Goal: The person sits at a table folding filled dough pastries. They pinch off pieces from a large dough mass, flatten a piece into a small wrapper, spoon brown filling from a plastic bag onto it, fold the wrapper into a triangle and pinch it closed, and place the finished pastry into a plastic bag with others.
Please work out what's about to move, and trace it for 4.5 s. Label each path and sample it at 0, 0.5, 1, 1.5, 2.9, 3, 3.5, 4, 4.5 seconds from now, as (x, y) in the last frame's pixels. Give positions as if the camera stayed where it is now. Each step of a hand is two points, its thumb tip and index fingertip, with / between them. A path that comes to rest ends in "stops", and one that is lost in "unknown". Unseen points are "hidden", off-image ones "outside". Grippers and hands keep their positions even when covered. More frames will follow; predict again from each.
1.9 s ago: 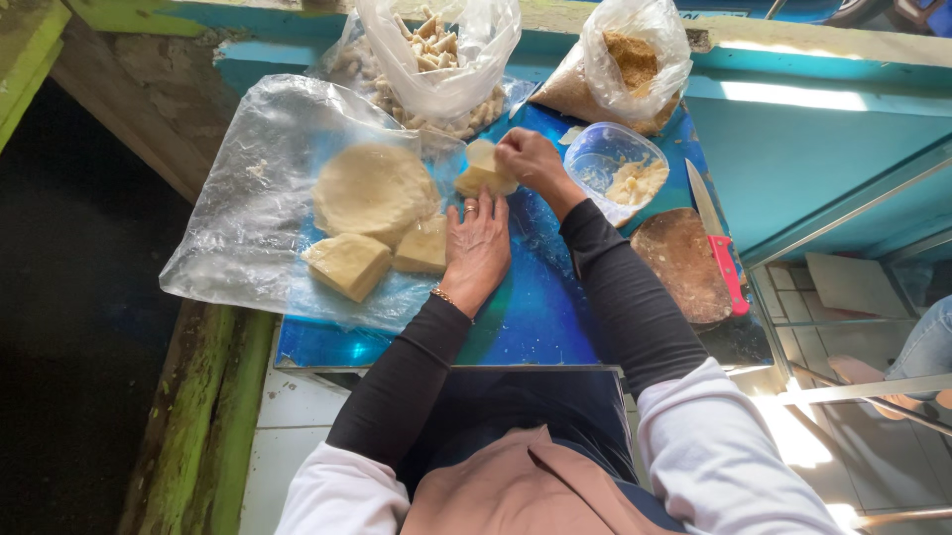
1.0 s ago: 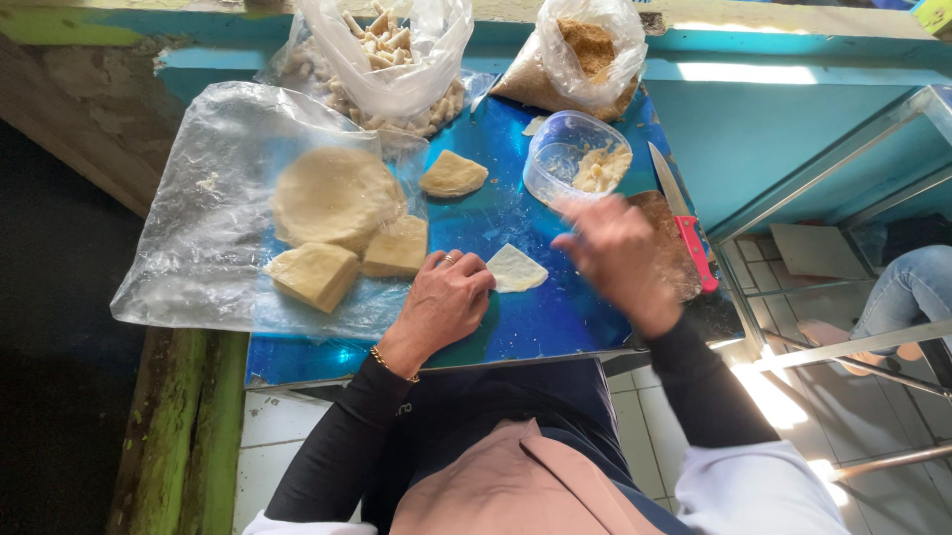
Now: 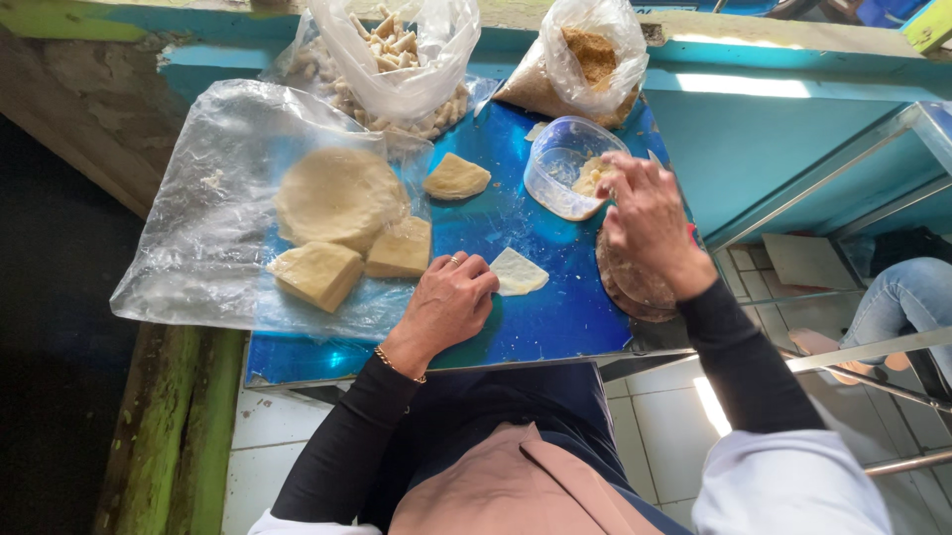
small white plastic spoon: hidden hidden hidden hidden (601, 84) (611, 76) (589, 85) (603, 85) (607, 65)
left hand: (487, 293)/(489, 291) (487, 298)/(489, 295) (488, 297)/(490, 294) (487, 297)/(489, 292) (483, 315)/(484, 310) stops
right hand: (611, 215)/(599, 198) (552, 268)/(512, 251) (535, 280)/(512, 256) (536, 273)/(508, 255) (625, 65)/(616, 69) (644, 66)/(634, 68) (594, 64)/(586, 70) (618, 62)/(607, 68) (642, 64)/(631, 60)

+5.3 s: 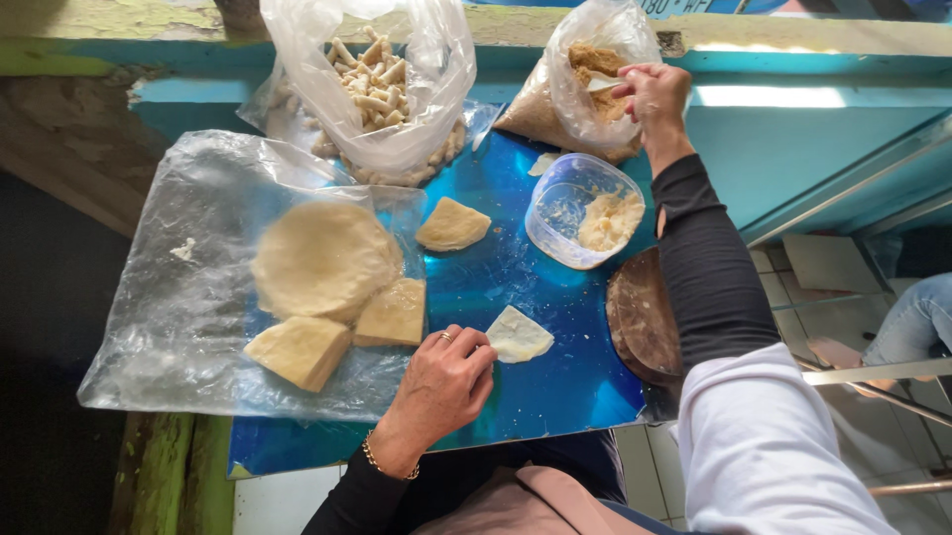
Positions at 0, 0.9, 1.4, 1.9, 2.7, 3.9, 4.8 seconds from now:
thin triangular dough wrapper: (518, 336) (518, 336) (512, 328) (513, 328) (511, 326) (511, 321) (507, 313)
small white plastic spoon: (608, 83) (595, 211) (531, 312) (530, 320) (585, 226) hidden hidden
left hand: (488, 369)/(485, 365) (485, 360)/(485, 353) (486, 360)/(482, 355) (481, 342)/(484, 331) (474, 329)/(468, 329) (484, 326)/(475, 319) (496, 331)/(493, 327)
right hand: (631, 68)/(619, 67) (649, 207)/(632, 205) (570, 308)/(553, 302) (576, 329)/(553, 320) (643, 228)/(629, 220) (540, 326)/(549, 322) (509, 346)/(511, 328)

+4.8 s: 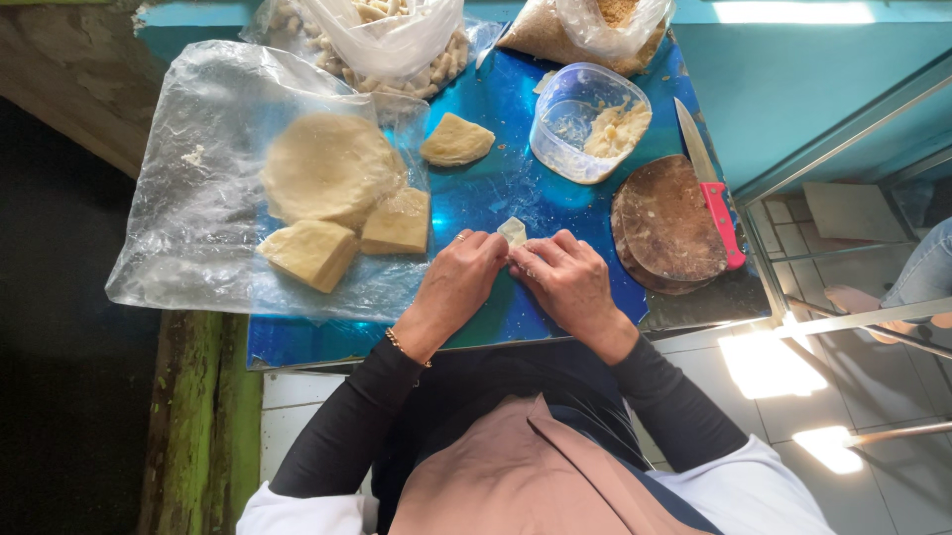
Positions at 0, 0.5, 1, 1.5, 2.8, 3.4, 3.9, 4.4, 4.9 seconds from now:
thin triangular dough wrapper: (512, 238) (513, 235) (519, 242) (523, 246) (517, 233) (571, 74) hidden hidden hidden
thin triangular dough wrapper: hidden hidden hidden hidden hidden hidden hidden (454, 130) (475, 95)
left hand: (501, 258)/(498, 254) (502, 235)/(498, 228) (511, 266)/(507, 258) (513, 250)/(509, 250) (508, 242)/(509, 231) (512, 217)/(509, 217) (520, 244)/(508, 246) (507, 227)/(498, 225) (463, 182)/(457, 145)
right hand: (514, 271)/(515, 253) (516, 247)/(519, 239) (522, 261)/(526, 251) (526, 275)/(528, 259) (526, 254)/(522, 219) (597, 96)/(597, 93) (460, 145)/(457, 132) (464, 127)/(467, 120) (485, 69)/(485, 75)

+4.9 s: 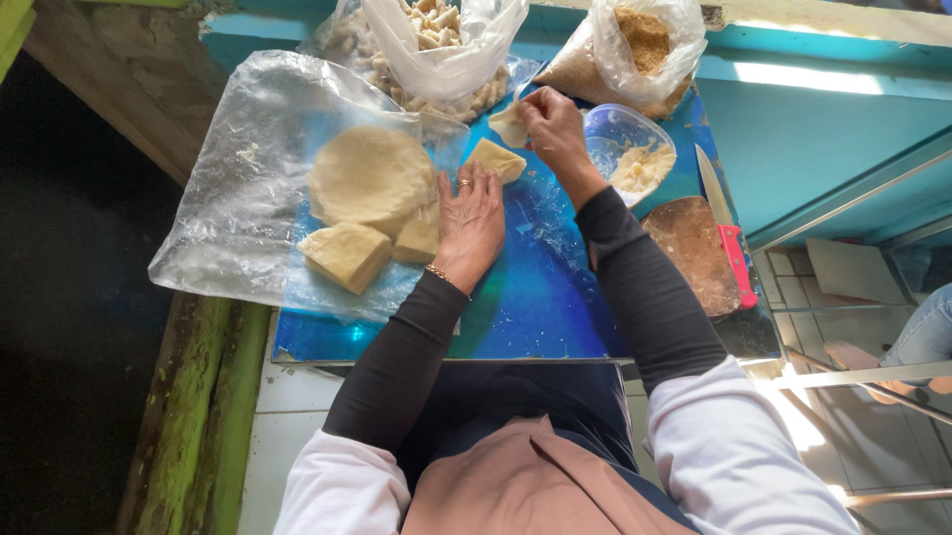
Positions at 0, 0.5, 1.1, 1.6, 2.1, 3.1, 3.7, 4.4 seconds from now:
thin triangular dough wrapper: (509, 125) (537, 276) (544, 279) (547, 280) (546, 283) stops
left hand: (489, 204)/(487, 169) (509, 273)/(521, 262) (510, 316)/(520, 297) (513, 299)/(512, 295) (515, 300)/(511, 301) (516, 306)/(507, 308) (516, 305)/(507, 306) (515, 307)/(516, 304)
right hand: (521, 102)/(520, 107) (553, 299)/(542, 285) (572, 292)/(558, 271) (650, 193)/(654, 190) (651, 209)/(653, 195) (574, 276)/(533, 258) (583, 272)/(552, 256) (568, 294)/(570, 287)

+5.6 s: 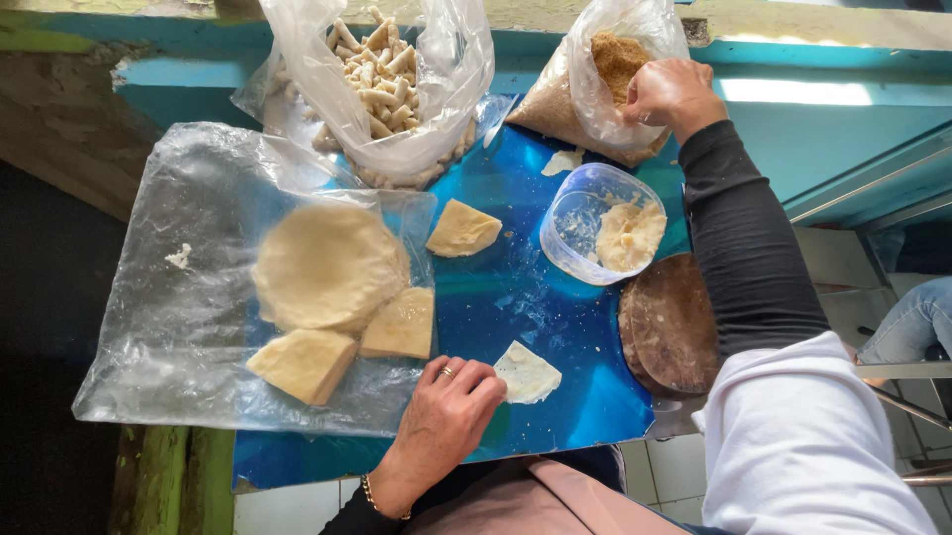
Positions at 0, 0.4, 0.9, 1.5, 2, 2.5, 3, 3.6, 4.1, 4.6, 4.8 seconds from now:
small white plastic spoon: hidden (627, 73) (635, 91) (632, 90) (644, 84) (652, 92) (557, 325) (537, 360) (540, 372) (655, 82) hidden
left hand: (497, 400)/(494, 396) (503, 413)/(496, 408) (496, 408)/(494, 405) (493, 403)/(492, 398) (494, 402)/(495, 397) (494, 403)/(494, 398) (496, 399)/(491, 394) (492, 380)/(489, 377) (485, 373)/(484, 371) (490, 375)/(473, 375) (491, 376)/(477, 375)
right hand: (629, 115)/(630, 108) (642, 86)/(647, 83) (665, 74)/(656, 79) (655, 75)/(649, 81) (680, 74)/(671, 77) (693, 88)/(683, 89) (599, 310)/(587, 308) (581, 369)/(562, 362) (581, 378)/(557, 375) (687, 84)/(679, 74) (643, 73)/(627, 45)

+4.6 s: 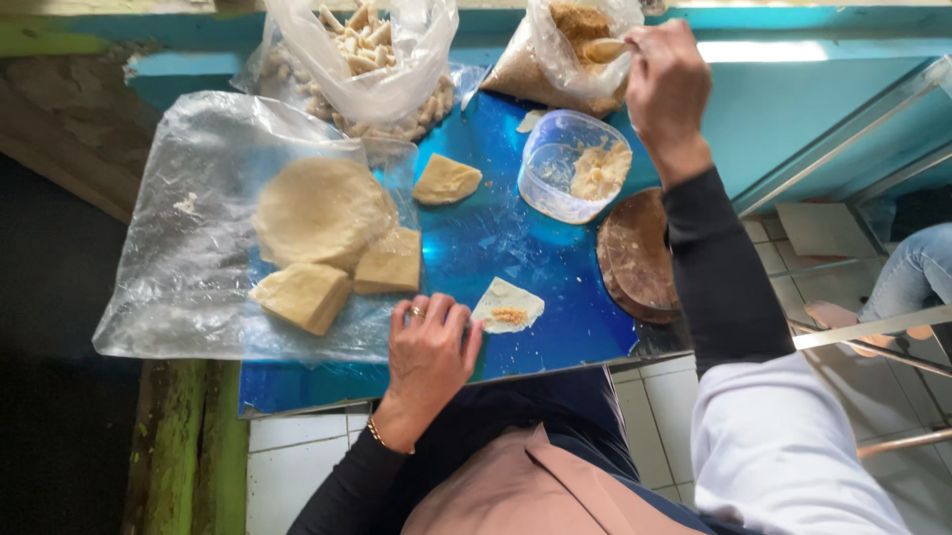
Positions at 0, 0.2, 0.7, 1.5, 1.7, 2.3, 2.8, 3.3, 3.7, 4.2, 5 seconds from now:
thin triangular dough wrapper: (507, 308) (507, 308) (508, 306) (506, 304) (502, 298) (497, 291) (497, 288) (501, 287) (498, 286) (502, 285) (497, 267)
left hand: (481, 321)/(465, 321) (482, 323)/(468, 322) (485, 319)/(472, 314) (493, 331)/(497, 317) (492, 319)/(493, 317) (496, 313)/(492, 308) (492, 305)/(489, 300) (492, 294)/(488, 295) (494, 304)/(491, 302) (489, 295)/(485, 287) (490, 271)/(484, 268)
right hand: (639, 46)/(630, 38) (602, 47)/(585, 22) (537, 305)/(543, 288) (524, 334)/(520, 303) (513, 336)/(509, 308) (509, 307)/(510, 295) (506, 307)/(504, 298) (509, 313)/(510, 301) (505, 290)/(509, 289) (511, 288)/(513, 283) (505, 286)/(496, 262)

